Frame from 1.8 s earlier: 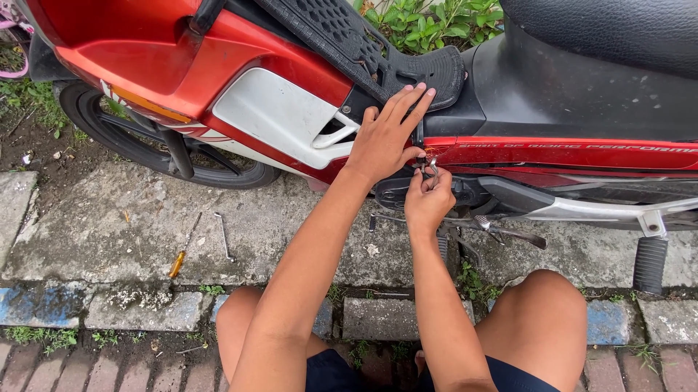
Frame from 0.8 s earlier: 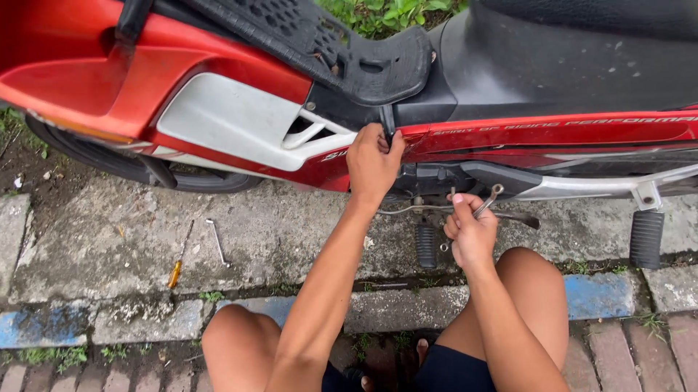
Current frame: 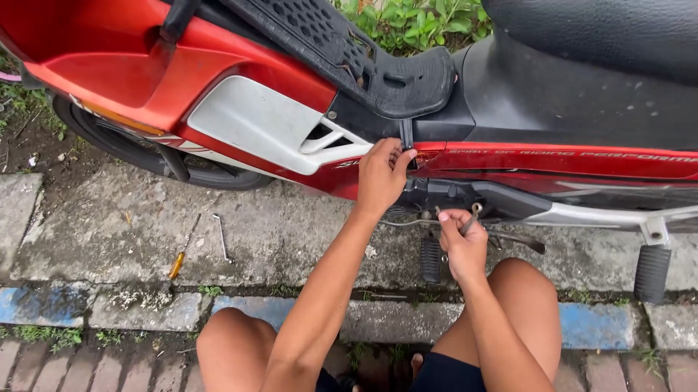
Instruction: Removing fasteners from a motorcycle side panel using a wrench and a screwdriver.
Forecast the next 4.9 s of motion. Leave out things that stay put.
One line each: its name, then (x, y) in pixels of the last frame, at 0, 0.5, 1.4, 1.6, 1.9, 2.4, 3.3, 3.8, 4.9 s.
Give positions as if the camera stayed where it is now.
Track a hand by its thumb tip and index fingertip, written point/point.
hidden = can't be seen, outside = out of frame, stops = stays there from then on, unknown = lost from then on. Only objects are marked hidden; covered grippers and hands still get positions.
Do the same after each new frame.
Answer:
silver ring wrench: (462, 231) (469, 227) (396, 219) (364, 225) (372, 267) (390, 287) (364, 306) (362, 288) hidden
small metal bolt: (438, 210) (447, 204) (368, 215) (327, 226) hidden hidden hidden hidden hidden
left hand: (413, 150)/(402, 154) (412, 151)/(402, 156) (367, 210)/(370, 204) (323, 223)/(326, 222) (275, 266)/(269, 267) (313, 254)/(322, 250) (277, 254)/(281, 243) (282, 252)/(281, 249) unknown
right hand: (444, 215)/(440, 216) (452, 209)/(447, 208) (372, 220)/(376, 212) (346, 235)/(351, 220) (363, 281)/(361, 275) (380, 299)/(380, 294) (357, 325)/(356, 317) (365, 304)/(359, 290) unknown

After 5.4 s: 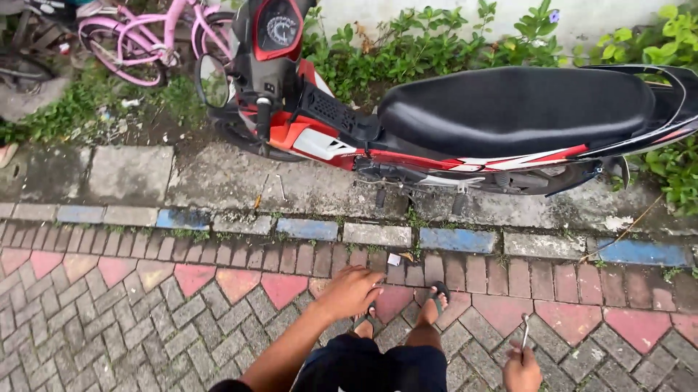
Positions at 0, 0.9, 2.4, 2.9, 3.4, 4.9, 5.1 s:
silver ring wrench: (523, 344) (604, 144) (617, 2) (542, 51) (536, 51) (344, 16) (334, 33)
left hand: (382, 289)/(386, 280) (591, 128)/(600, 127) (618, 38)/(582, 44) (611, 45)/(579, 53) (589, 51)/(565, 65) (428, 44)/(448, 80) (428, 54)/(451, 85)
right hand: (519, 352)/(512, 341) (671, 168)/(664, 139) outside/(612, 6) (553, 46)/(536, 54) (559, 46)/(528, 58) (346, 7)/(349, 18) (333, 27)/(339, 35)

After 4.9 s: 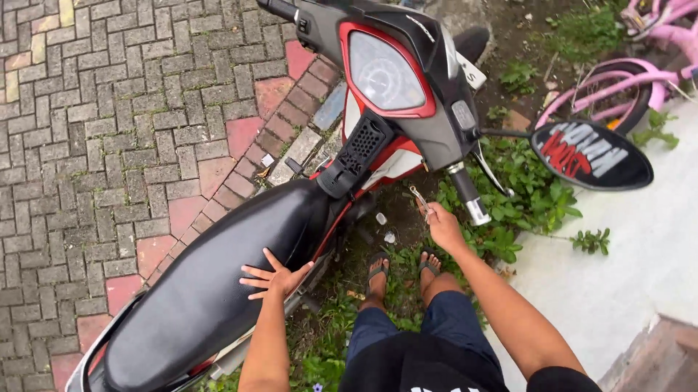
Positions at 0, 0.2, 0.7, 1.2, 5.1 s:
silver ring wrench: (425, 205) (428, 190) (416, 173) (424, 174) hidden
left hand: (316, 263)/(264, 251) (313, 260)/(265, 255) (317, 256)/(277, 253) (313, 252)/(284, 259) (364, 188)/(350, 178)
right hand: (433, 213)/(422, 211) (434, 191)/(426, 196) (419, 178)/(414, 181) (424, 177)/(420, 174) (455, 125)/(461, 136)

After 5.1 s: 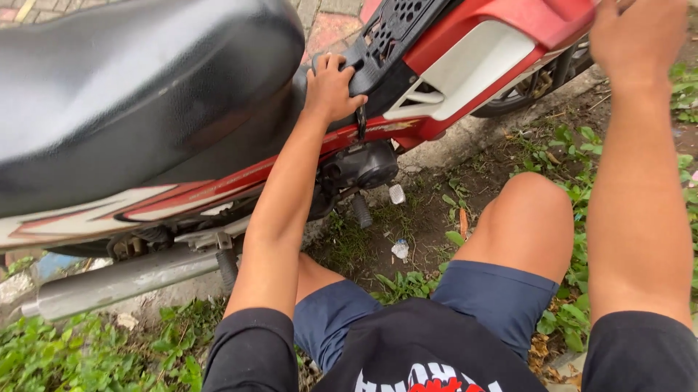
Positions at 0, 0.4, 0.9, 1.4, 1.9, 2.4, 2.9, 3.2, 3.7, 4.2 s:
silver ring wrench: hidden hidden (593, 5) outside outside outside outside outside outside outside
left hand: (366, 100)/(350, 76) (370, 96)/(350, 78) (369, 96)/(350, 76) (369, 96)/(350, 76) (370, 97)/(352, 77) (370, 97)/(352, 77) (373, 95)/(354, 75) (372, 94)/(354, 76) outside outside
right hand: outside/(597, 28) outside/(606, 13) outside/(596, 17) outside outside outside outside outside outside (35, 33)/outside

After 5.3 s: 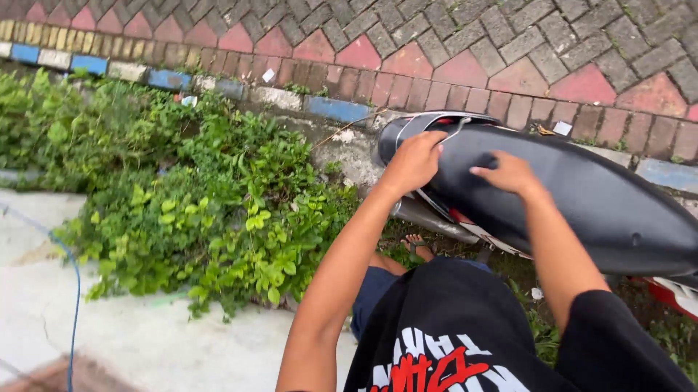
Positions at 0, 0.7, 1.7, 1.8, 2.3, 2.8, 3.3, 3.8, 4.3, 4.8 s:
silver ring wrench: (445, 138) (358, 43) outside outside outside outside outside outside outside outside
left hand: (440, 150)/(447, 142) (353, 43)/(364, 45) outside outside outside outside outside outside outside outside
right hand: (473, 171)/(488, 159) (394, 52)/(414, 51) outside outside outside outside outside outside outside outside

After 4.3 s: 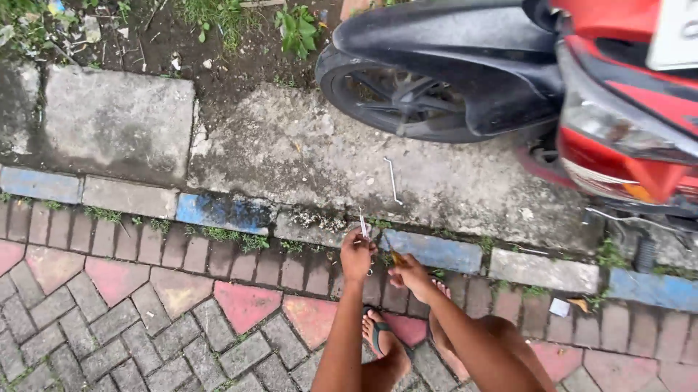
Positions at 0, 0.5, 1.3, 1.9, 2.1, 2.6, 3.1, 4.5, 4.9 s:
silver ring wrench: (364, 231) (388, 226) (385, 187) (385, 187) (385, 187) (385, 187) (385, 187) hidden hidden
yellow-handled screwdriver: (390, 249) (467, 282) (469, 277) (508, 372) outside hidden hidden hidden hidden
left hand: (363, 241)/(365, 234) (386, 232)/(391, 227) (398, 244)/(401, 243) (540, 358)/(554, 351) outside unknown
right hand: (391, 269)/(392, 265) (461, 302)/(466, 311) (466, 295)/(476, 312) outside outside unknown

